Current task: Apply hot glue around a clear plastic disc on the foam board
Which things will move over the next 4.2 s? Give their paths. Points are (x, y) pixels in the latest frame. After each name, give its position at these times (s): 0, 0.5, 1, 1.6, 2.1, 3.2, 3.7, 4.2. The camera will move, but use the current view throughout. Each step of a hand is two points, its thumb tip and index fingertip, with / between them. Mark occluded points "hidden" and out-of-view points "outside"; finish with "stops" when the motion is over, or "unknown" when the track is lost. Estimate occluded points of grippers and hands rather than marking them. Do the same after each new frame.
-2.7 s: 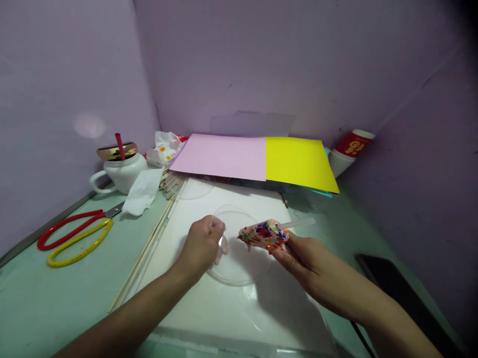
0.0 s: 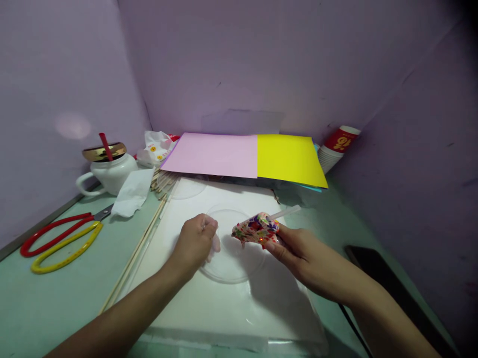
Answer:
right hand: (265, 239)/(255, 238) (262, 244)/(257, 248) (261, 242)/(256, 244) (261, 241)/(256, 245) (261, 241)/(257, 246) (261, 241)/(254, 242) (260, 242)/(256, 246) (261, 242)/(259, 247)

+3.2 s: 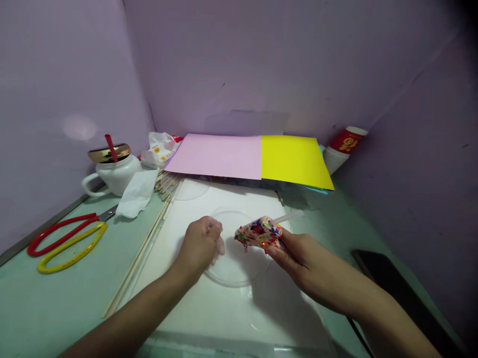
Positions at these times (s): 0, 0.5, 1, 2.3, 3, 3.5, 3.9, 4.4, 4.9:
right hand: (266, 245)/(259, 245) (265, 245)/(261, 249) (266, 245)/(264, 250) (266, 244)/(262, 249) (266, 244)/(261, 248) (265, 239)/(266, 251) (264, 241)/(265, 253) (262, 237)/(259, 247) (266, 246)/(263, 247)

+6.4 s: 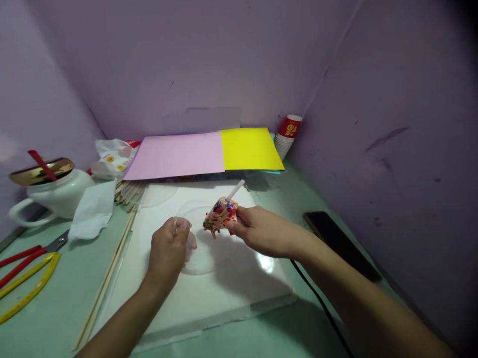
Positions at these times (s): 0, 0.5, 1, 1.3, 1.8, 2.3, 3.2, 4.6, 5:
floral patterned hot glue gun: (223, 216) (280, 187) (287, 198) (277, 201) (277, 204) (282, 201) (240, 208) (245, 230) (245, 231)
clear plastic disc: (199, 239) (191, 226) (191, 226) (191, 226) (191, 226) (191, 226) (203, 240) (210, 249) (213, 248)
white foam board: (193, 252) (193, 252) (193, 252) (192, 241) (194, 254) stops
left hand: (190, 225)/(190, 230) (175, 215)/(163, 207) (253, 285)/(280, 267) (254, 273)/(270, 256) (257, 286)/(268, 275) unknown
right hand: (226, 223)/(229, 231) (283, 189)/(275, 202) (291, 199)/(280, 214) (283, 203)/(274, 217) (282, 205)/(270, 215) (286, 208)/(278, 223) (242, 213)/(238, 230) (248, 241)/(233, 227) (247, 243)/(235, 229)

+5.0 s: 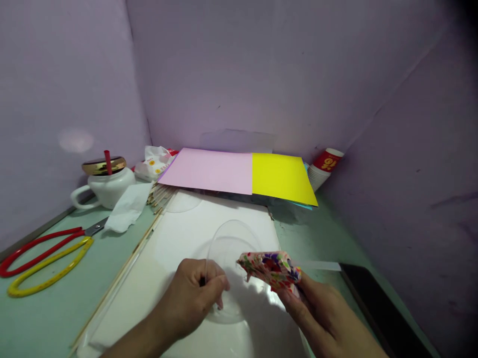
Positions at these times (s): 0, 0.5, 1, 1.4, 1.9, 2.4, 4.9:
left hand: (227, 279)/(219, 308) (228, 285)/(222, 310) (226, 284)/(222, 306) (227, 284)/(222, 306) (226, 285)/(222, 307) (228, 282)/(224, 305) (228, 279)/(224, 298)

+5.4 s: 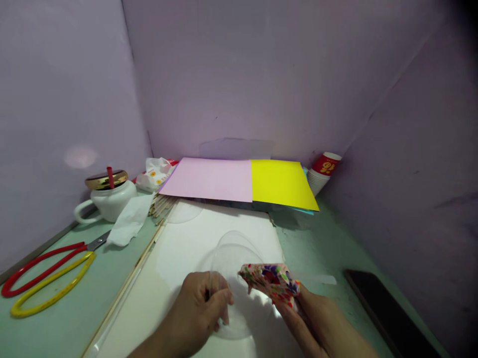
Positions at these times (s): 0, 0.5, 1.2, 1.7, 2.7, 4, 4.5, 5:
floral patterned hot glue gun: hidden (272, 280) (272, 281) (271, 281) (269, 277) (313, 258) (352, 252) (330, 252)
clear plastic disc: (236, 289) (236, 291) (236, 291) (236, 290) (236, 293) hidden (162, 243) hidden
white foam board: (209, 284) (209, 284) (209, 284) (209, 284) (209, 284) (209, 284) (226, 294) (211, 283)

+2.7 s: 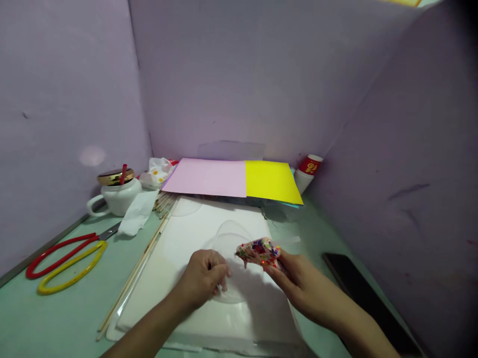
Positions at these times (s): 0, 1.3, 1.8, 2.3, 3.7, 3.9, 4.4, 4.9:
floral patterned hot glue gun: (260, 253) (295, 238) (323, 231) (307, 233) (264, 250) (266, 251) (264, 253) (256, 251)
clear plastic disc: (234, 266) hidden (173, 227) hidden (232, 260) (233, 262) (234, 264) (229, 263)
white foam board: (212, 270) (212, 270) (224, 271) (211, 265) stops
right hand: (265, 265)/(256, 262) (295, 237)/(289, 248) (324, 231)/(316, 240) (312, 233)/(303, 241) (271, 263)/(256, 250) (270, 261)/(255, 246) (268, 262)/(254, 248) (258, 260)/(251, 257)

